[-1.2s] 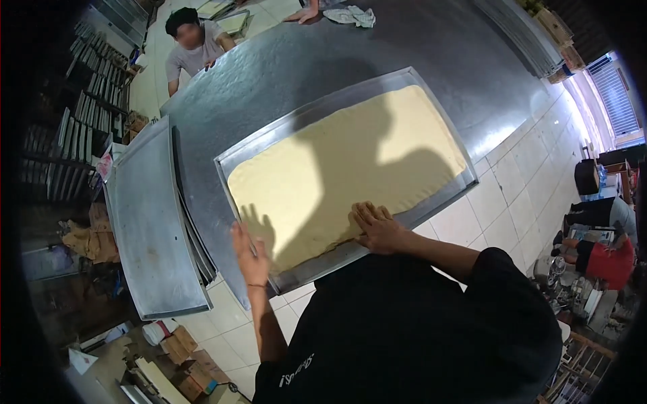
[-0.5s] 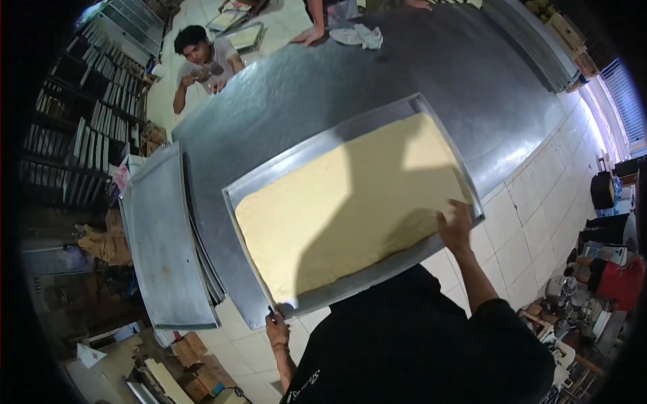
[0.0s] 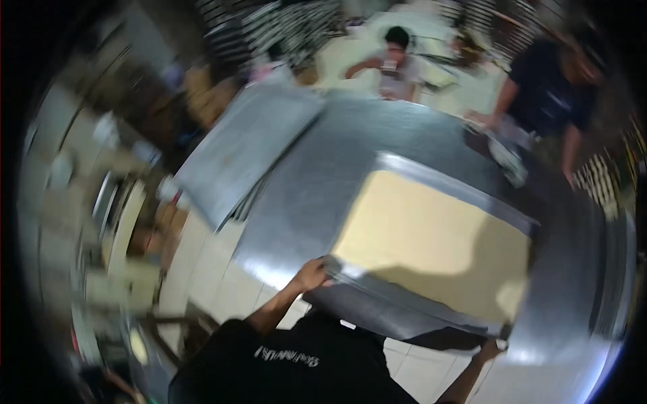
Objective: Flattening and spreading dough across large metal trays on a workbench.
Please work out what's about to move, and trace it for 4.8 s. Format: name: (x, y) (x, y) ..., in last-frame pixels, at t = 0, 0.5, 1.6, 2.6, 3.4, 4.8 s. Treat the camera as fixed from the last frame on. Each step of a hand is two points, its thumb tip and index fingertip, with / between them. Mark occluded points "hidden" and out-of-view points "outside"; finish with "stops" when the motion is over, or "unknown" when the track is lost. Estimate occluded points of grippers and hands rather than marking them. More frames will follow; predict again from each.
metal tray with flattened dough: (435, 244) (434, 226) (434, 226) hidden hidden hidden
empty dull metal tray: (248, 148) (248, 148) (256, 153) (260, 157) (173, 172) (173, 172)
left hand: (331, 268)/(336, 267) (277, 311)/(279, 309) (201, 286)/(206, 284) (184, 197)/(182, 201) (103, 257)/(100, 252) (92, 297)/(98, 296)
right hand: (494, 338)/(506, 342) (356, 265)/(356, 257) (266, 208)/(269, 203) (277, 175)/(290, 167) (183, 245)/(184, 240) (107, 218)/(110, 218)

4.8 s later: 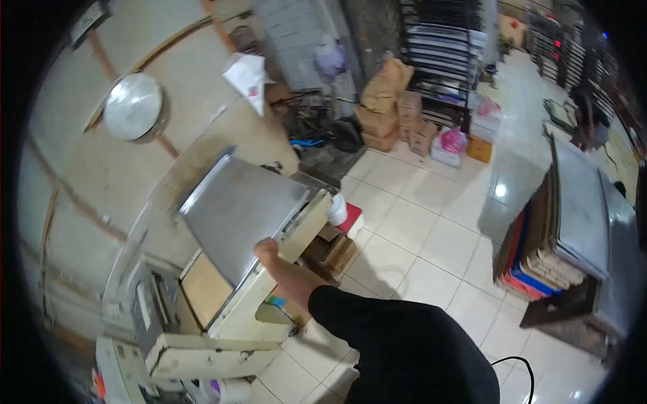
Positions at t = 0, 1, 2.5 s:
empty shiny metal tray: (243, 214) (500, 213) (551, 225)
left hand: outside (468, 228)/(473, 223) (531, 180)/(527, 164)
right hand: (250, 250)/(254, 250) (563, 287)/(566, 280) (565, 270)/(568, 276)

